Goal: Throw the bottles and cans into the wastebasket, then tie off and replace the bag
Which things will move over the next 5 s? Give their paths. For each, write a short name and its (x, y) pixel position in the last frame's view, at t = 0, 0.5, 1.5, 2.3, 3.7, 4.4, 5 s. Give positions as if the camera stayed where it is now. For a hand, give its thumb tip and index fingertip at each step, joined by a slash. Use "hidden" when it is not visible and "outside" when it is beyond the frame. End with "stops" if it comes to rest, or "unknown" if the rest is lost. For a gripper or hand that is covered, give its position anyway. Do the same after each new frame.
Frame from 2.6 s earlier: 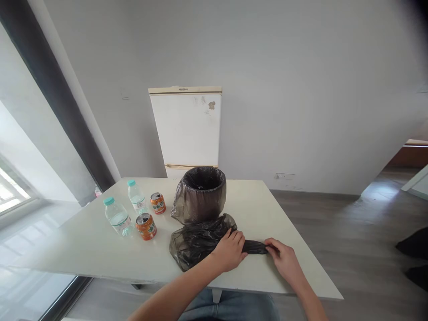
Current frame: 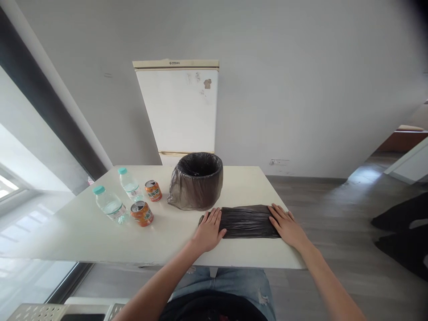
spare black trash bag: (246, 222) (246, 220) (261, 220) (251, 225) (228, 227) (232, 230) (227, 234)
left hand: (226, 229)/(222, 212) (243, 234)/(238, 212) (259, 233)/(249, 213) (243, 241)/(238, 218) (223, 230)/(223, 213) (232, 251)/(234, 229) (216, 269)/(224, 253)
right hand: (270, 218)/(268, 207) (282, 211)/(284, 203) (297, 206)/(306, 207) (283, 205)/(284, 198) (227, 224)/(225, 211) (230, 208)/(224, 203) (244, 279)/(230, 249)

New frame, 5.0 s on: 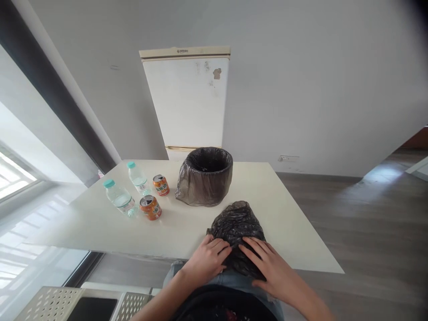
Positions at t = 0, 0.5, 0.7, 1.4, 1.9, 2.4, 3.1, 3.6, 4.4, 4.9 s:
spare black trash bag: (236, 232) (240, 232) (238, 226) (234, 222) (242, 222) (249, 220) (239, 220) (240, 228) (242, 223) (241, 222)
left hand: (225, 267)/(234, 251) (222, 223)/(226, 219) (220, 222)/(225, 215) (241, 244)/(237, 222) (248, 242)/(245, 222) (246, 237)/(243, 212) (226, 232)/(227, 210) (233, 228)/(234, 212) stops
right hand: (254, 278)/(240, 247) (248, 223)/(248, 219) (247, 220)/(246, 216) (242, 241)/(237, 228) (252, 219)/(254, 222) (263, 216)/(262, 209) (234, 232)/(231, 212) (243, 233)/(237, 209) (238, 225)/(231, 212) (237, 224)/(231, 212)

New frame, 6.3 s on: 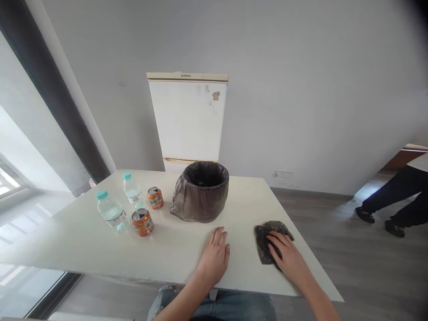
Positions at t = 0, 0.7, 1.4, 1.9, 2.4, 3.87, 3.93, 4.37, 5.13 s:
spare black trash bag: (272, 241) (268, 238) (268, 238) (267, 242) (266, 241) (264, 246) stops
clear bottle with teal cap: (112, 212) (112, 212) (112, 212) (112, 212) (99, 209) (212, 174) (213, 175) (214, 177) (208, 176)
clear bottle with teal cap: (134, 192) (134, 192) (134, 192) (134, 192) (134, 192) (134, 192) (134, 192) (134, 192) (120, 179)
left hand: (226, 245)/(230, 234) (207, 209)/(188, 193) (212, 214)/(192, 200) (123, 225)/(104, 223) (113, 203)/(93, 202) (187, 251)/(189, 251) (187, 252)/(189, 252) (160, 233)/(160, 233) (134, 179)/(115, 173)
right hand: (269, 244)/(266, 238) (263, 246)/(261, 235) (263, 246)/(261, 236) (269, 245)/(267, 234) (268, 245)/(267, 235) (213, 178)/(211, 172) (214, 179)/(212, 174) (216, 180)/(214, 173) (211, 159)/(208, 157)

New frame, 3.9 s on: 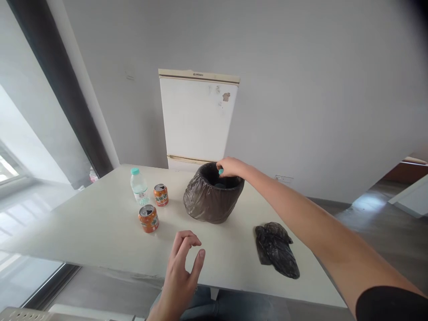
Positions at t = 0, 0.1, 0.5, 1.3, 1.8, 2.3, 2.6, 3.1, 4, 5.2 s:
clear bottle with teal cap: (140, 187) (140, 187) (140, 187) (130, 173) (197, 169) (231, 177) (232, 181) (232, 183) stops
orange soda can: (149, 218) (149, 218) (149, 218) (149, 218) (149, 218) (149, 218) (149, 216) (147, 215) (208, 165) hidden
left hand: (198, 250)/(200, 250) (198, 250)/(200, 250) (172, 230)/(172, 229) (143, 174)/(125, 167) (208, 179)/(192, 154) (153, 208)/(141, 199) (158, 214)/(141, 204) (158, 215)/(141, 208) (183, 216)/(176, 202) (164, 231)/(165, 229)
right hand: (222, 178)/(220, 172) (222, 180)/(220, 174) (224, 180)/(222, 173) (225, 159)/(221, 157) (204, 161)/(204, 154) (231, 169)/(230, 168) (231, 185)/(231, 182) (232, 190)/(231, 184) (218, 168)/(211, 153) (210, 186)/(210, 187)

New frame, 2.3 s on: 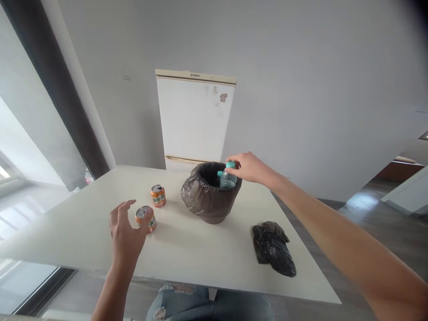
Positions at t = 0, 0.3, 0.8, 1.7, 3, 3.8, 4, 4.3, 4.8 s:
clear bottle with teal cap: (228, 177) (229, 182) (229, 183) stops
orange soda can: (146, 219) (145, 218) (144, 216) (204, 166) hidden hidden hidden hidden hidden
orange soda can: (158, 195) (158, 195) (158, 195) (158, 195) (158, 195) (159, 192) (160, 176) hidden (215, 171)
left hand: (150, 209)/(138, 201) (154, 215)/(138, 206) (155, 216)/(137, 210) (180, 217)/(173, 203) (162, 233)/(162, 231) (164, 198)/(155, 192) (169, 186)/(150, 176) (210, 191)/(200, 172) (197, 202)/(196, 195)
right hand: (227, 169)/(227, 168) (228, 186)/(228, 182) (229, 191)/(228, 184) (214, 169)/(208, 153) (208, 187)/(208, 188) (235, 170)/(237, 173) (221, 177)/(217, 161) (203, 189)/(197, 166) (215, 175)/(212, 163)

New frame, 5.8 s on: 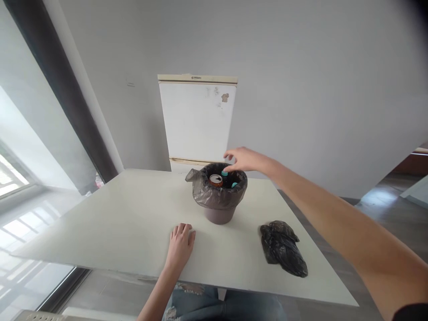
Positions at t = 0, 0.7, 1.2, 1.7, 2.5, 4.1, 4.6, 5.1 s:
translucent black bin liner: (218, 190) (218, 190) (225, 176) (225, 171) (225, 172) (223, 173) (220, 177) (220, 177)
left hand: (191, 231)/(192, 230) (189, 186)/(188, 197) (187, 156)/(188, 160) (177, 151)/(176, 153) (192, 149)/(196, 153) (220, 163)/(221, 161) (228, 163)/(220, 167) (228, 164)/(220, 169)
right hand: (224, 171)/(223, 160) (244, 184)/(246, 187) (274, 146)/(273, 152) (272, 158)/(279, 151) (268, 150)/(261, 161) (227, 169)/(222, 171) (223, 169)/(220, 166) (224, 168)/(223, 170)

